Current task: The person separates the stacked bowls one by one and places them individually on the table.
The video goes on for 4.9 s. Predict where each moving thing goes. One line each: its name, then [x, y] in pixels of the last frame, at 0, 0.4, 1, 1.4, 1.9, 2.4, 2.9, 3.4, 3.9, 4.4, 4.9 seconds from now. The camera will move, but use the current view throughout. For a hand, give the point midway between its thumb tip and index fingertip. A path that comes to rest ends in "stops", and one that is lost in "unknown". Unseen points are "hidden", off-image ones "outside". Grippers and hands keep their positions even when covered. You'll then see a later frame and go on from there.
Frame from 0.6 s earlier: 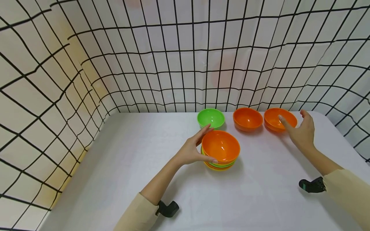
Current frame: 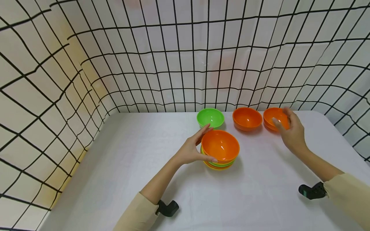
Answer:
orange plastic bowl: [220, 146] [220, 146] [220, 146] [221, 146] [220, 146] [220, 145] [221, 145] [227, 138] [230, 138] [233, 136] [241, 135]
right hand: [280, 113] [256, 123] [238, 135] [226, 145] [225, 145] [225, 145] [225, 145] [232, 138] [234, 138] [238, 136] [246, 135]

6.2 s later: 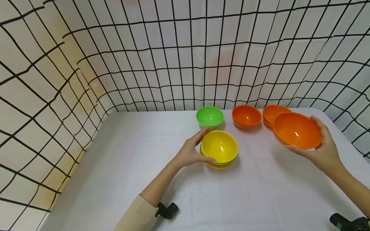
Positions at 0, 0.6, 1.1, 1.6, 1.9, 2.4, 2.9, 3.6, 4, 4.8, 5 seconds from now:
orange plastic bowl: [297, 131] [311, 124] [317, 111] [319, 107] [318, 108] [313, 111] [311, 113] [314, 116] [316, 117] [318, 123] [318, 123]
right hand: [302, 131] [319, 124] [324, 111] [326, 107] [325, 108] [321, 110] [318, 111] [321, 117] [326, 117] [324, 111] [307, 115]

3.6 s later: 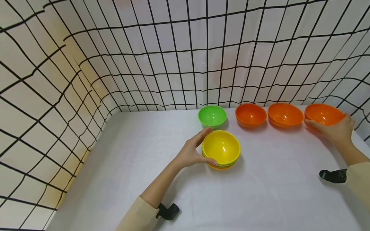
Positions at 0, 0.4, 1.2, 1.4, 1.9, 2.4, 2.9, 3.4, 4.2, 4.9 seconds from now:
orange plastic bowl: [324, 116] [326, 116] [327, 124] stops
right hand: [331, 116] [337, 115] [335, 109] [316, 114] [278, 122] [253, 127] [235, 134] [228, 140] [225, 149] [225, 150]

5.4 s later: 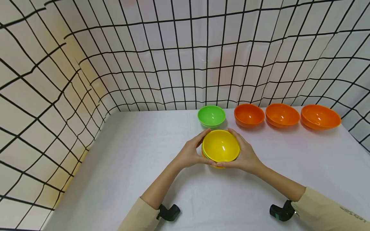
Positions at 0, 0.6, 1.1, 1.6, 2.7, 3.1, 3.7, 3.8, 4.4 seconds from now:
yellow plastic bowl: [221, 146] [221, 147] [222, 146] [225, 145] [243, 138] [260, 138] [266, 140] [265, 140] [263, 141]
right hand: [226, 145] [226, 146] [227, 145] [229, 144] [248, 139] [265, 138] [270, 140] [269, 140] [267, 139]

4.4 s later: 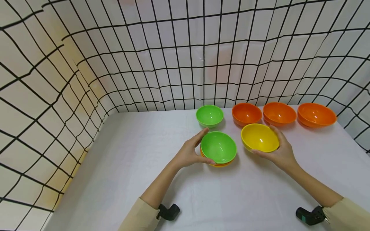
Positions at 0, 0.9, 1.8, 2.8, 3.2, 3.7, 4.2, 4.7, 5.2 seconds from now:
right hand: [264, 137] [263, 139] [264, 140] [267, 135] [249, 138] [231, 140] [222, 142] [219, 144] [219, 147]

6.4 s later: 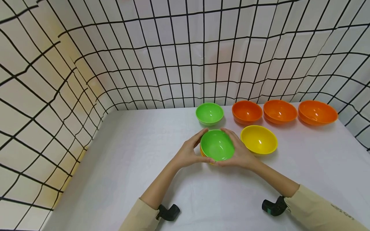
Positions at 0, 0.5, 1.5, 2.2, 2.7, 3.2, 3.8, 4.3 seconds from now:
green plastic bowl: [217, 145] [218, 145] [223, 138] [253, 138] [258, 138] [265, 138] [279, 141] [299, 140]
right hand: [220, 144] [221, 144] [227, 137] [254, 137] [260, 138] [266, 138] [280, 140] [303, 138]

